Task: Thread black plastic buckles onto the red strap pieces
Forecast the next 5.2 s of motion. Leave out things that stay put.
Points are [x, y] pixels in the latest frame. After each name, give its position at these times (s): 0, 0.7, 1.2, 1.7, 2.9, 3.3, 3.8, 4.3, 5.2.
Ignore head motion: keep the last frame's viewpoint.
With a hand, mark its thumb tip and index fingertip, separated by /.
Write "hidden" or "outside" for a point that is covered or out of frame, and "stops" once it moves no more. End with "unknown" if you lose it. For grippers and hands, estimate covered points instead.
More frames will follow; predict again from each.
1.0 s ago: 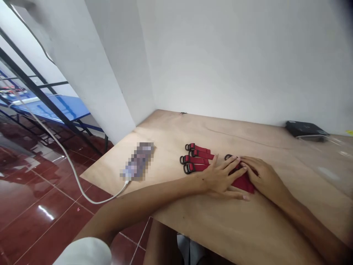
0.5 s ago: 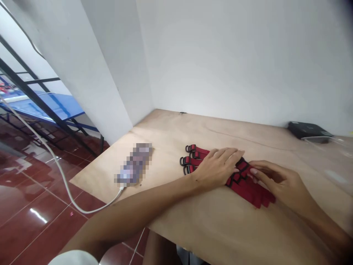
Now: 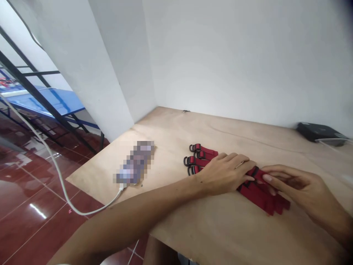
red webbing strap: [267, 181] [260, 184] [261, 186] [250, 179] [240, 173] [236, 170] [245, 164] [209, 190] [214, 206]
left hand: [257, 180]/[254, 167] [264, 188]/[263, 177] [256, 192]/[254, 184] [260, 191]/[258, 174] [241, 176]/[238, 161] [226, 158]/[230, 161] [237, 166]/[225, 176] [190, 180]/[186, 182] [208, 176]/[217, 169]
right hand: [264, 180]/[259, 172] [260, 191]/[257, 169] [269, 187]/[265, 172] [257, 182]/[256, 173] [261, 179]/[259, 171] [269, 172]/[261, 164] [282, 167]/[278, 167] [262, 171]/[260, 171] [262, 181]/[257, 185]

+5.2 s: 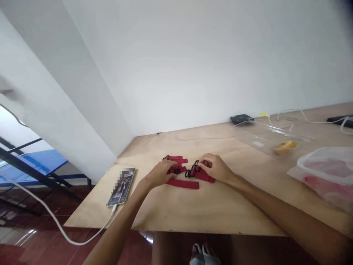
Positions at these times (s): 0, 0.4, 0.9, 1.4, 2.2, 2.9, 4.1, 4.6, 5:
red webbing strap: hidden hidden [203, 173] [198, 165] [198, 162] [192, 163] [200, 153] [198, 168] [197, 168]
black plastic buckle: [176, 172] [177, 179] [181, 187] stops
black plastic buckle: hidden hidden hidden hidden [191, 162] hidden hidden hidden [179, 171]
left hand: [173, 174]/[179, 167] [175, 182]/[181, 176] [188, 178]/[190, 171] [194, 170]/[197, 164] [194, 167]/[193, 161] [190, 168]/[189, 165] [184, 163]/[185, 158] [183, 173]/[187, 166] [180, 176]/[183, 169]
right hand: [199, 163]/[199, 167] [196, 173]/[196, 174] [198, 174]/[192, 173] [197, 166]/[199, 164] [200, 162]/[201, 163] [201, 160]/[201, 157] [218, 145]/[220, 145] [211, 151]/[211, 152] [206, 164]/[208, 168]

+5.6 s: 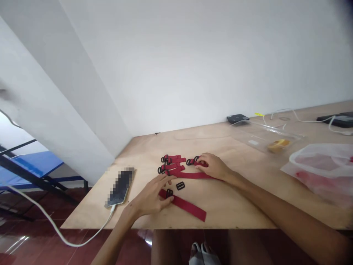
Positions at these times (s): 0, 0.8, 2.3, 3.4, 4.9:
black plastic buckle: hidden [192, 156] hidden [185, 158] [189, 196]
left hand: [171, 197]/[177, 178] [193, 161]/[194, 154] [179, 151]/[180, 152] [189, 158]/[190, 160] [196, 156]/[194, 158]
right hand: [196, 166]/[197, 167] [198, 158]/[199, 161] [202, 154]/[202, 149] [205, 147]/[207, 146] [201, 151]/[206, 153]

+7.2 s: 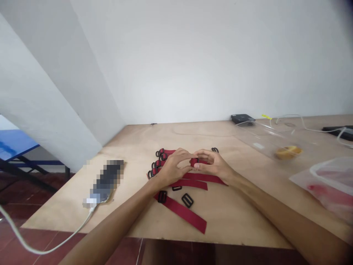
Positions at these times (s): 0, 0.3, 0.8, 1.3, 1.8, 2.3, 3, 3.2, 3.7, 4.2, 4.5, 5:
red webbing strap: [197, 161] [192, 161] [194, 158] [211, 155] [192, 150] [178, 146] [182, 166] [178, 179] [193, 182] stops
red webbing strap: [169, 152] [169, 152] [169, 152] [169, 152] hidden hidden hidden [169, 152] [168, 149] [196, 156] [195, 162] [192, 157]
black plastic buckle: hidden hidden [185, 159] [188, 175] [192, 176] stops
black plastic buckle: hidden hidden hidden hidden hidden hidden hidden hidden [158, 146] [187, 154] [188, 156] [191, 158]
black plastic buckle: hidden [204, 156] [210, 154] [220, 149] [213, 148] [216, 151] [214, 150] [214, 150] [214, 150] hidden hidden hidden
left hand: [193, 165]/[198, 159] [187, 166]/[189, 162] [191, 164]/[191, 158] [193, 180]/[191, 174] [176, 149]/[173, 156] [172, 147]/[175, 149] [174, 155]/[176, 157] [163, 152]/[163, 153] [164, 151]/[165, 148] [191, 159]/[194, 151] [194, 164]/[200, 156] [188, 160]/[191, 156]
right hand: [195, 166]/[194, 156] [201, 161]/[199, 155] [203, 155]/[203, 153] [216, 146]/[217, 144] [211, 146]/[213, 145] [208, 150]/[209, 148] [202, 162]/[200, 162] [200, 175]/[201, 177] [198, 162]/[199, 166] [205, 156]/[204, 156] [199, 159]/[199, 160] [199, 161]/[197, 154]

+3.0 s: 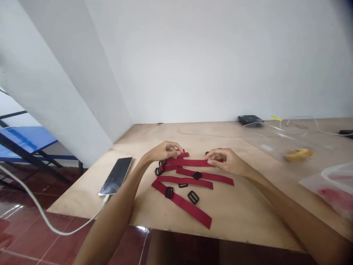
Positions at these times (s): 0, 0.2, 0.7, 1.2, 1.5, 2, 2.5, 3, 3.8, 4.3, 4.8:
red webbing strap: [190, 163] [186, 175] [202, 178] stops
red webbing strap: hidden [176, 151] [175, 148] [203, 154] [202, 160] [200, 156] [197, 159] [209, 147] [208, 155] [179, 145] [187, 145]
red webbing strap: hidden [181, 155] [181, 155] [181, 155] [181, 155] [181, 155] [181, 155] [181, 155] [181, 155] [181, 155] [195, 154]
black plastic buckle: hidden hidden [165, 145] [193, 153] [194, 154] [197, 157] [199, 158] [192, 175] [191, 172] stops
black plastic buckle: hidden hidden hidden hidden hidden [209, 155] [210, 155] [223, 145] [215, 150] [220, 152] hidden
left hand: [181, 153]/[183, 155] [170, 151]/[170, 151] [170, 149]/[171, 146] [197, 158]/[201, 150] [200, 162]/[206, 155] [195, 159]/[198, 155] [201, 164]/[204, 155] [199, 171]/[198, 161] [200, 159]/[198, 163] [167, 147]/[167, 145] [188, 158]/[191, 149]
right hand: [208, 161]/[205, 161] [206, 173]/[207, 175] [204, 161]/[205, 165] [211, 155]/[210, 155] [205, 158]/[205, 159] [205, 160]/[203, 153] [203, 159]/[203, 158] [217, 147]/[216, 147] [210, 149]/[209, 148] [216, 151]/[219, 150] [203, 157]/[200, 148]

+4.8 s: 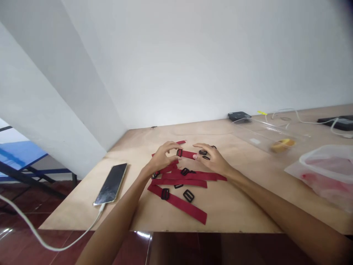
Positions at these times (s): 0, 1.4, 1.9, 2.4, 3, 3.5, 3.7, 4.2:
red webbing strap: [188, 154] [186, 163] [185, 160] [195, 153] [174, 148] stops
red webbing strap: [170, 162] [170, 162] [170, 162] [170, 162] [170, 162] [170, 162] [181, 157] [190, 161]
black plastic buckle: [180, 152] [200, 157] [200, 156] [208, 148] [210, 148] [211, 150] [214, 148] [214, 148]
left hand: [181, 158]/[183, 150] [194, 167]/[196, 158] [193, 165]/[194, 158] [177, 153]/[178, 146] [164, 150]/[165, 152] [162, 167]/[162, 164] [176, 160]/[177, 154] [191, 165]/[193, 156]
right hand: [195, 155]/[192, 147] [194, 161]/[193, 161] [194, 158]/[195, 158] [202, 149]/[203, 147] [208, 146]/[212, 147] [206, 149]/[205, 150] [196, 156]/[193, 152] [195, 160]/[194, 162]

